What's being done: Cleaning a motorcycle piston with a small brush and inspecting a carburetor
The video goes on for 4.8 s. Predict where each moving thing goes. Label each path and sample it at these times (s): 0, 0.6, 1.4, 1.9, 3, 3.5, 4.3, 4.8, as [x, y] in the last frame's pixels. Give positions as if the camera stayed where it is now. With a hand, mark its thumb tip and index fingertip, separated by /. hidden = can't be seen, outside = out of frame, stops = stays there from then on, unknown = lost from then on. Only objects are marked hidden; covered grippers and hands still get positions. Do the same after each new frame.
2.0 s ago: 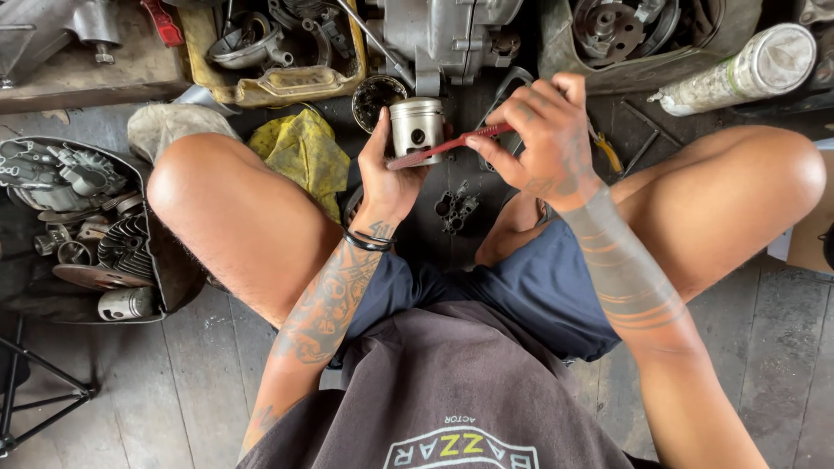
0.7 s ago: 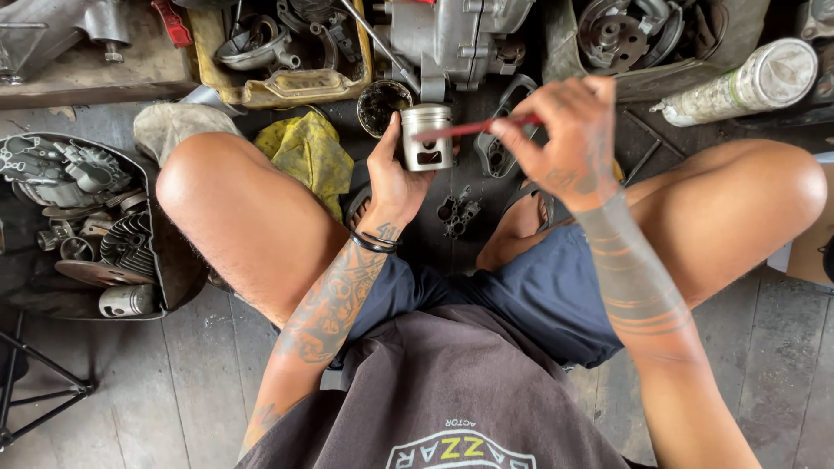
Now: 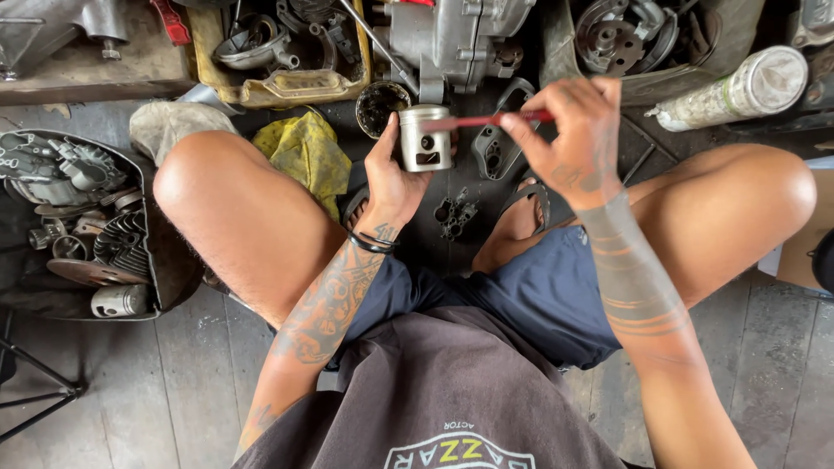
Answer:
small red brush: [487, 120] [489, 116] [465, 145] [472, 138] [482, 121] [464, 144] [480, 124] [479, 126]
right hand: [498, 117]/[528, 114] [501, 114]/[531, 113] [475, 137]/[501, 135] [476, 136]/[508, 133] [493, 121]/[520, 119] [474, 142]/[502, 136] [492, 123]/[519, 121] [487, 122]/[515, 121]

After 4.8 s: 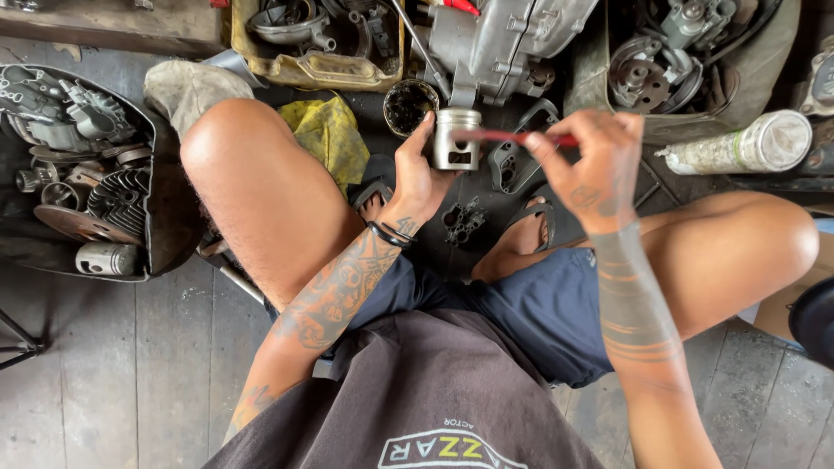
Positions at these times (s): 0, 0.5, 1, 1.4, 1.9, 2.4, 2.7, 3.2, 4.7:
silver metal piston: [457, 139] [457, 137] [456, 137] [453, 141] [452, 141] [453, 140] [451, 143] [452, 142] [435, 137]
small red brush: [516, 137] [496, 152] [524, 127] [501, 148] [522, 130] [497, 152] [495, 156] [535, 125] [471, 145]
left hand: [431, 110]/[451, 119] [427, 110]/[449, 119] [424, 113]/[455, 112] [426, 111]/[445, 120] [427, 109]/[448, 118] [425, 113]/[443, 121] [423, 118]/[446, 125] [425, 114]/[455, 122] [405, 113]/[447, 105]
right hand: [525, 134]/[552, 137] [506, 150]/[532, 149] [537, 127]/[565, 134] [513, 149]/[540, 146] [533, 130]/[559, 133] [508, 151]/[534, 148] [507, 154]/[532, 153] [545, 129]/[568, 133] [661, 42]/[719, 6]

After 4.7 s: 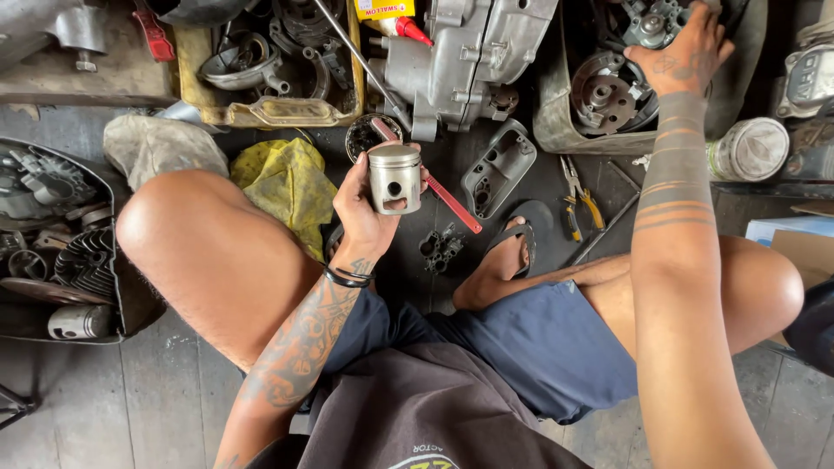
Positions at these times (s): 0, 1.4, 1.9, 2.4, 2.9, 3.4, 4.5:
silver metal piston: [395, 179] [382, 184] stops
grey metal carburetor: [655, 23] [637, 187] [568, 267] [567, 289] [574, 267] [586, 242] [654, 247]
left hand: [360, 158]/[404, 145] [342, 162]/[387, 146] [337, 164]/[386, 147] [339, 164]/[384, 146] stops
right hand: [633, 48]/[689, 10] [622, 221]/[757, 112] [535, 276]/[654, 247] [532, 291]/[638, 285] [539, 273]/[650, 221] [564, 262]/[674, 183] [674, 297]/[762, 159]

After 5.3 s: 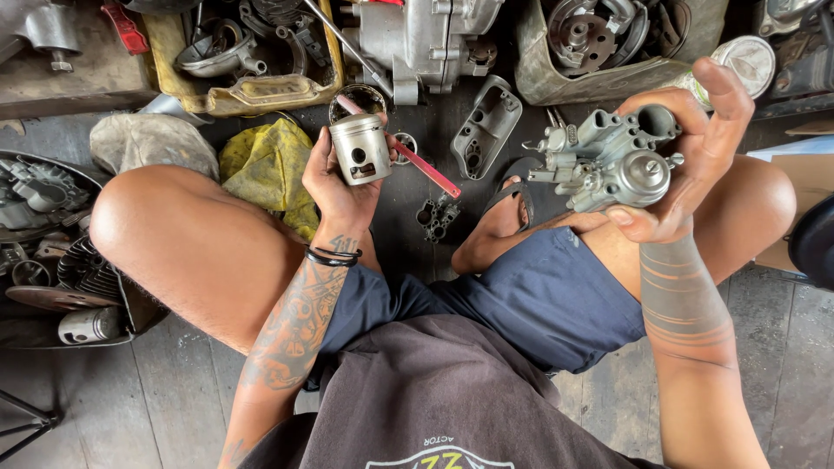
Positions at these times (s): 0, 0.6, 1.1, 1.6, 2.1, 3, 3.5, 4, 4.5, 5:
silver metal piston: [361, 149] [374, 150] [386, 146] [354, 144] [379, 149] [390, 154] [391, 157] [392, 164] stops
small red brush: [404, 151] [418, 153] [428, 151] [397, 144] [421, 156] [433, 166] [459, 137] [441, 159] [454, 137] [450, 151]
grey metal carburetor: [610, 160] [651, 94] [643, 19] [602, 13] [585, 17] stops
left hand: [321, 132]/[364, 112] [338, 132]/[379, 114] [347, 126]/[392, 109] [315, 129]/[356, 110] [339, 124]/[382, 117] [354, 131]/[384, 116] [359, 133]/[389, 118] [358, 132]/[401, 121] [359, 137]/[399, 120] [357, 136]/[407, 124]
right hand: [611, 212]/[698, 69] [632, 125]/[749, 31] [617, 43]/outside [593, 45]/outside [481, 120]/[485, 88] [470, 185]/[455, 163] [473, 154]/[484, 151] [454, 160]/[467, 160] [472, 132]/[476, 135] [461, 148]/[468, 144]

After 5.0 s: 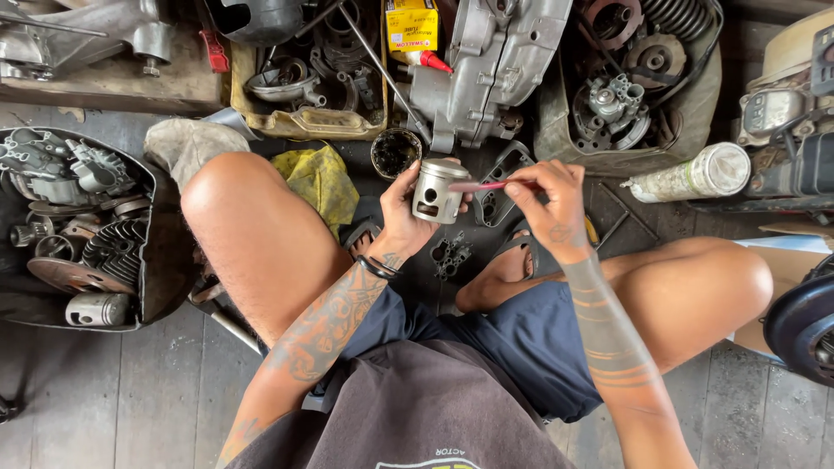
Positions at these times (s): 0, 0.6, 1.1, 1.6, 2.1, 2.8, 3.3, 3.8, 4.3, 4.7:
small red brush: [493, 186] [485, 193] [495, 185] [468, 206] [498, 186] [504, 176] [466, 213] [509, 178] [466, 215] [492, 190]
left hand: [413, 162]/[456, 159] [422, 167]/[444, 159] [427, 167]/[450, 154] [415, 169]/[442, 161] [431, 172]/[448, 162] [425, 160]/[444, 150] [432, 167]/[451, 155] [419, 161]/[442, 151] [426, 177]/[449, 158] [430, 173]/[446, 151]
right hand: [503, 185]/[509, 183] [496, 191]/[504, 189] [504, 185]/[515, 185] [479, 205]/[492, 197] [508, 190]/[518, 183] [512, 181]/[525, 175] [473, 212]/[485, 204] [516, 180]/[532, 178] [475, 214]/[491, 206] [502, 193]/[517, 190]

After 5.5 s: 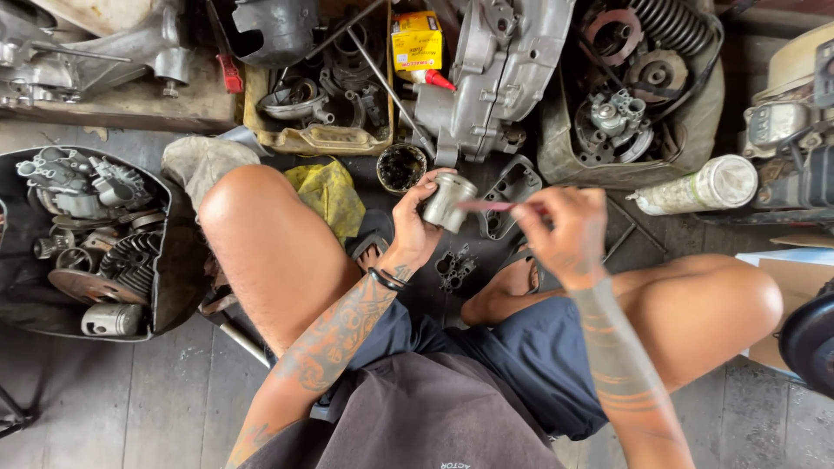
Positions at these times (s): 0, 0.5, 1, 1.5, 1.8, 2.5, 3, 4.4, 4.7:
small red brush: [503, 206] [492, 206] [496, 212] [478, 208] [462, 223] [464, 215] [506, 190] [484, 204] [501, 191]
right hand: [511, 209]/[526, 207] [507, 207]/[523, 209] [508, 213]/[525, 213] [493, 208]/[508, 213] [477, 224]/[491, 225] [481, 217]/[497, 219] [524, 194]/[535, 198] [497, 206]/[513, 211] [513, 196]/[527, 202]

